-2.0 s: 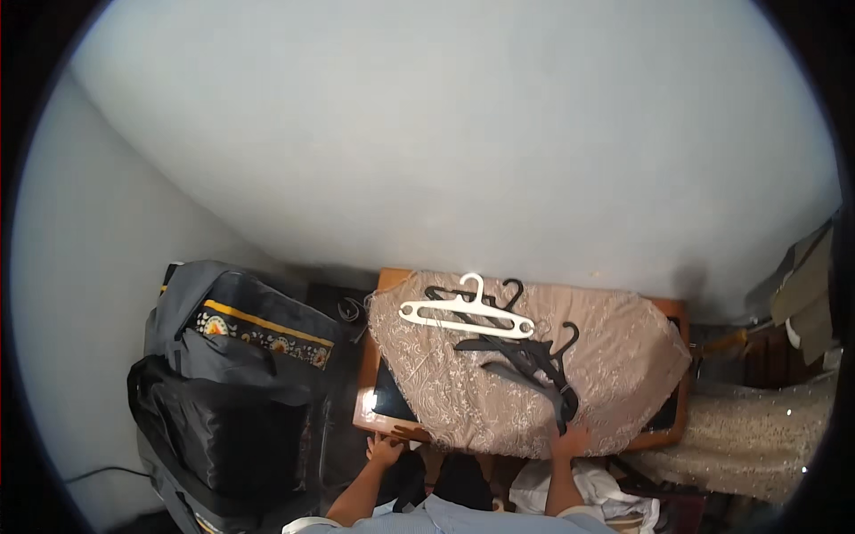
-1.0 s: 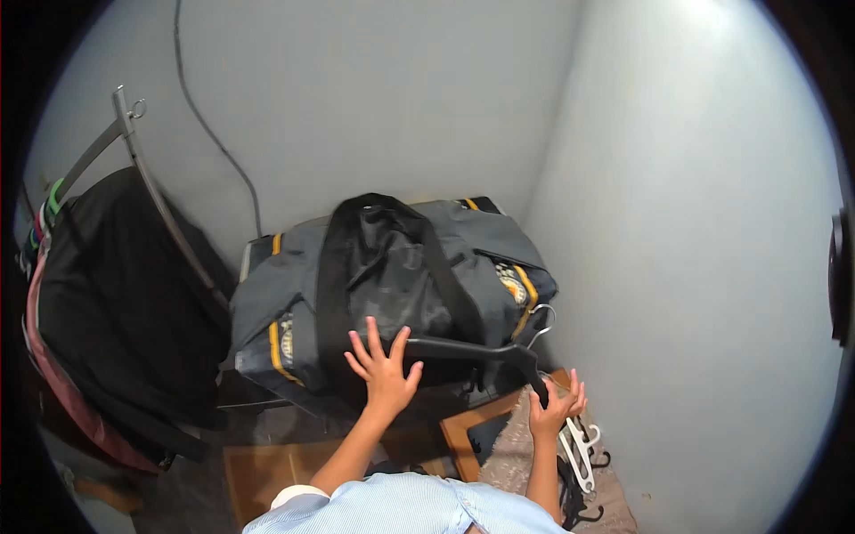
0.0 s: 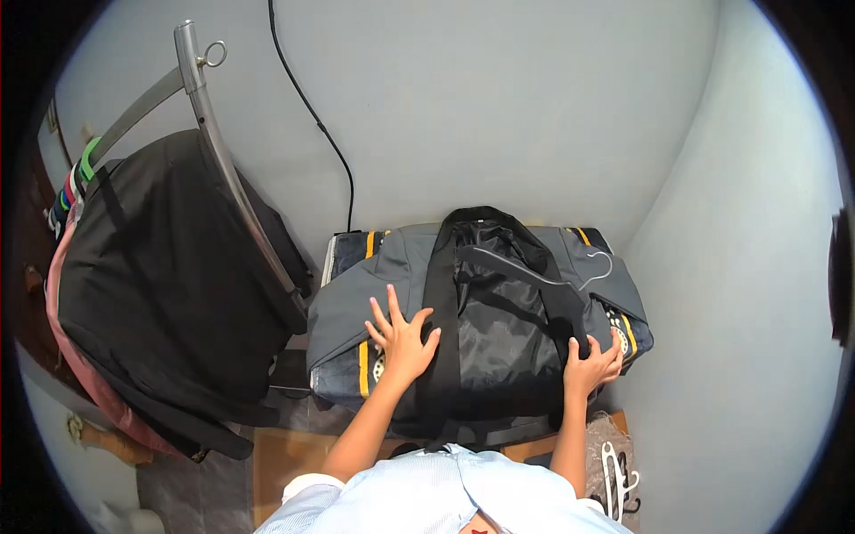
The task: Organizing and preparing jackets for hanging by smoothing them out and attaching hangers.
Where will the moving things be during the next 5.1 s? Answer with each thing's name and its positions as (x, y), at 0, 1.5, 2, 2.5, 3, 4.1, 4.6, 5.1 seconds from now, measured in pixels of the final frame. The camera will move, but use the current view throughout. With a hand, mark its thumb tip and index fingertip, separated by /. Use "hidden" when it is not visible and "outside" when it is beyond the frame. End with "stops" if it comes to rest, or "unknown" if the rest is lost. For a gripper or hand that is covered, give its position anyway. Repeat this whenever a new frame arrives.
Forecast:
black hanger with metal hook: (561, 295) (483, 242) (519, 247) (472, 239) (469, 234) (472, 230) (476, 225) (479, 224)
left hand: (436, 333)/(430, 315) (439, 254)/(434, 259) (429, 250)/(424, 254) (451, 253)/(442, 243) (452, 255)/(442, 236) (460, 245)/(450, 235) (466, 242)/(452, 217) (424, 335)/(406, 338)
right hand: (574, 343)/(588, 341) (506, 273)/(517, 266) (543, 282)/(553, 278) (495, 270)/(508, 264) (544, 273)/(556, 258) (566, 287)/(573, 290) (510, 340)/(526, 318) (535, 357)/(551, 350)

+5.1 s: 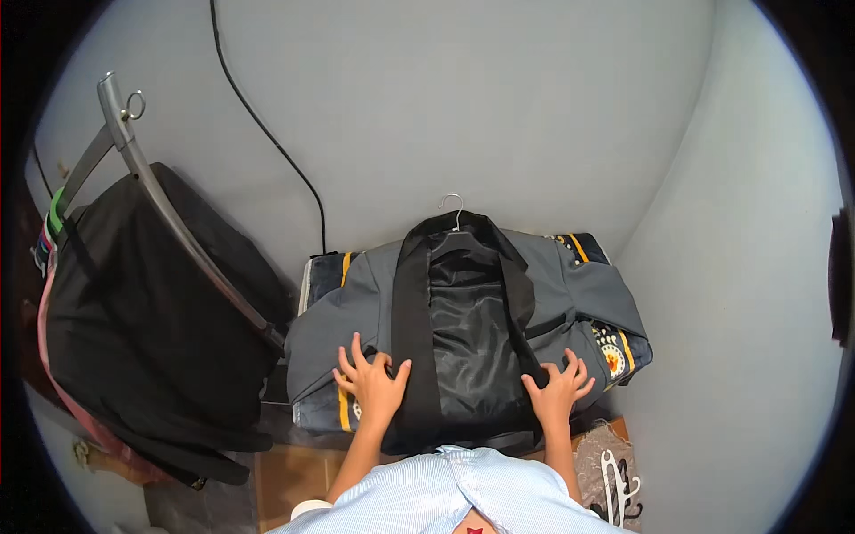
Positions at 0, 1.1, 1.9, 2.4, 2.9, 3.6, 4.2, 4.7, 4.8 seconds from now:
left hand: (406, 363)/(388, 366) (425, 255)/(413, 263) (468, 279)/(464, 274) (464, 306)/(445, 274) (446, 397)/(426, 402) (474, 425)/(464, 432) (470, 427)/(471, 408) (476, 421)/(473, 408) (477, 417)/(473, 406)
right hand: (525, 380)/(542, 371) (526, 285)/(535, 284) (487, 263)/(493, 264) (486, 264)/(490, 237) (498, 387)/(522, 377) (526, 415)/(537, 425) (522, 424)/(526, 418) (499, 418)/(506, 420) (494, 421)/(503, 422)

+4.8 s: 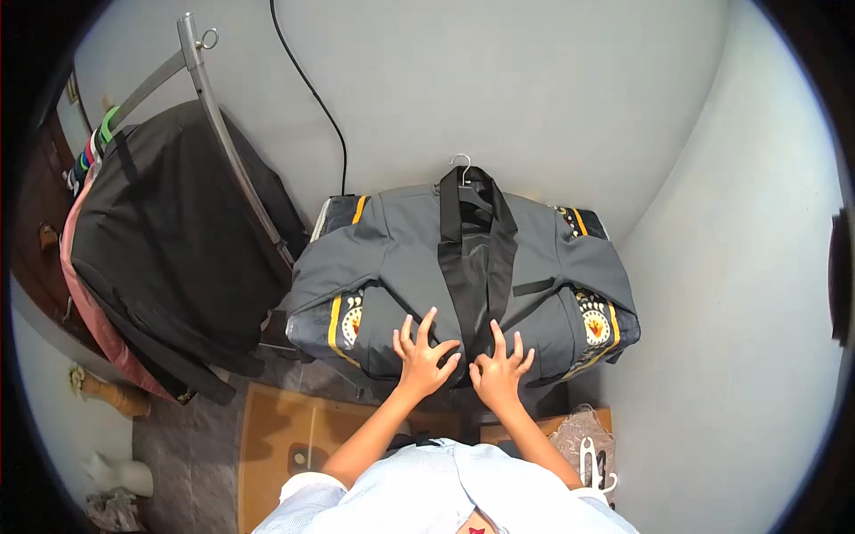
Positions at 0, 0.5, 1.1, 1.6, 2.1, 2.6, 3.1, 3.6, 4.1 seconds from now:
black hanger with metal hook: (466, 194) (466, 194) (490, 193) (516, 163) (525, 194) (336, 311) (251, 422) (227, 472) (181, 357)
gray jacket with black lapels: (468, 280) (457, 286) (459, 287) (451, 270) (463, 291) (403, 375) (321, 445) (278, 487) (231, 451)
left hand: (457, 357)/(455, 346) (339, 332)/(335, 323) (327, 334)/(321, 327) (365, 244)/(348, 222) (437, 232)/(417, 213) (276, 363)/(252, 364) (221, 430)/(204, 420) (220, 446)/(212, 430) (189, 357)/(166, 331)
right hand: (473, 366)/(481, 369) (486, 245)/(495, 236) (494, 206)/(506, 191) (514, 176)/(529, 158) (515, 203)/(547, 179) (499, 346)/(517, 274) (304, 497)/(258, 445) (205, 502)/(200, 486) (169, 345)/(174, 342)

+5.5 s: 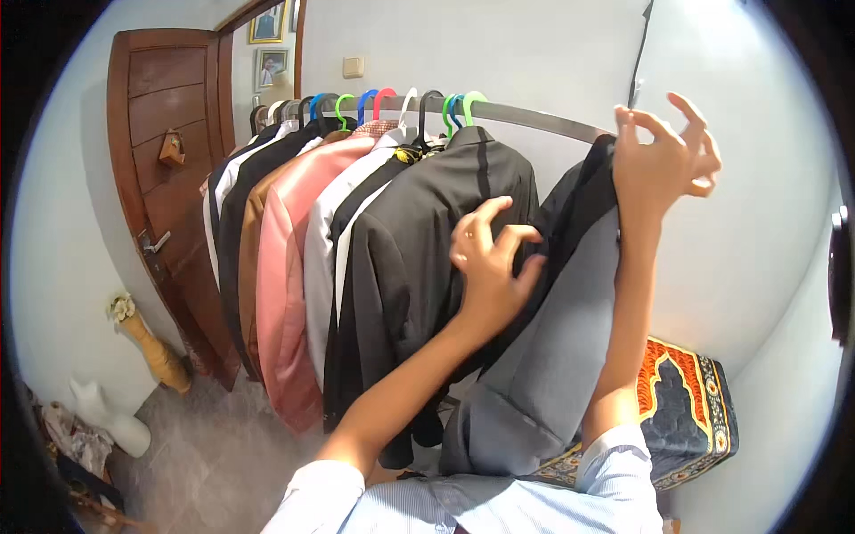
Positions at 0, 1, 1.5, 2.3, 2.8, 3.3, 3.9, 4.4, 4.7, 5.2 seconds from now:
black hanger with metal hook: (625, 133) (502, 138) (500, 144) (500, 144) (500, 144) (500, 144) hidden hidden hidden hidden
gray jacket with black lapels: (554, 327) (486, 291) (482, 296) (460, 298) (452, 303) (442, 307) stops
left hand: (534, 262)/(533, 243) (461, 288)/(434, 258) (439, 321)/(413, 271) (381, 426)/(370, 435) (386, 457)/(376, 464) (373, 480)/(359, 481) (401, 504)/(385, 497) outside outside outside
right hand: (623, 114)/(627, 122) (497, 130)/(507, 131) (479, 206)/(509, 179) (487, 330)/(495, 308) (430, 307)/(434, 250) (491, 263)/(514, 223) (454, 467)/(450, 437) (440, 523)/(420, 497) outside outside

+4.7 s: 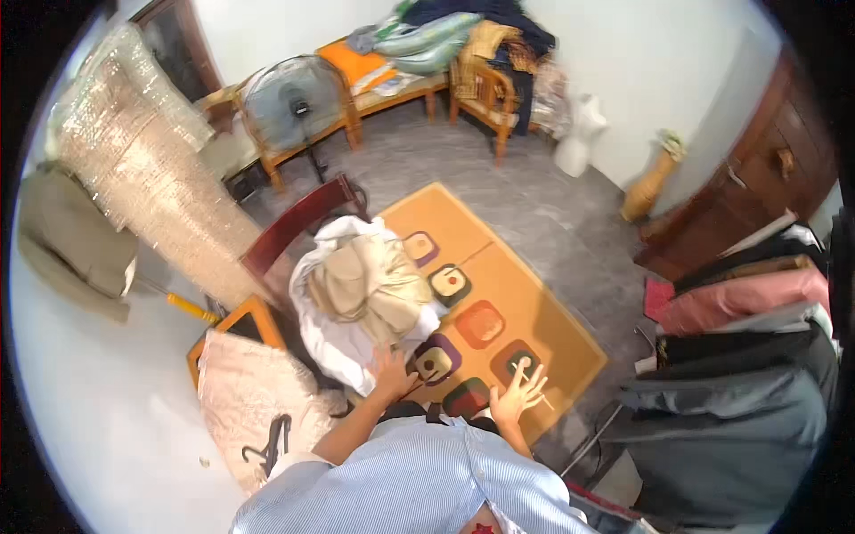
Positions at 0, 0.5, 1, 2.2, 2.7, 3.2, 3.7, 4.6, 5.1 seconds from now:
beige jacket with brown lapels: (367, 283) (367, 283) (367, 283) (364, 284) (353, 281) (344, 263) (321, 251) (338, 289) (346, 287)
left hand: (418, 376)/(403, 352) (368, 403)/(341, 391) (361, 381)/(335, 379) (365, 426)/(350, 440) (343, 358)/(320, 354) (307, 274)/(308, 270) (275, 253)/(277, 245) (328, 325)/(318, 314) (330, 295)/(330, 282)
right hand: (495, 387)/(525, 361) (438, 362)/(446, 328) (408, 312)/(405, 281) (365, 287)/(362, 290) (368, 253)/(353, 252) (345, 216)/(333, 215) (329, 204)/(324, 188) (374, 264)/(368, 253) (372, 265)/(365, 261)

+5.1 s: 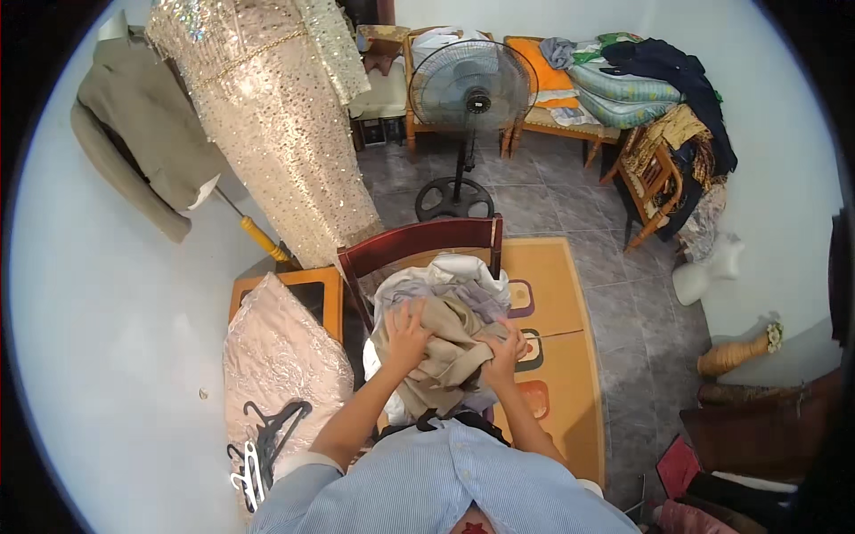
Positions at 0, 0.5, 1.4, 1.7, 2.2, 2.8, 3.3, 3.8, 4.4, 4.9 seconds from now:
beige jacket with brown lapels: (445, 351) (433, 339) (424, 345) (437, 347) (488, 349) (545, 455) outside outside outside outside
left hand: (422, 344)/(429, 332) (390, 296)/(386, 296) (354, 315)/(354, 314) (351, 312)/(348, 307) (391, 295)/(381, 291) (480, 392)/(490, 385) (520, 476)/(532, 474) (559, 496)/(569, 495) outside outside
right hand: (483, 348)/(479, 340) (440, 379)/(459, 341) (478, 354)/(483, 338) (529, 306)/(534, 293) (634, 305)/(645, 293) (641, 496)/(656, 493) outside outside outside outside

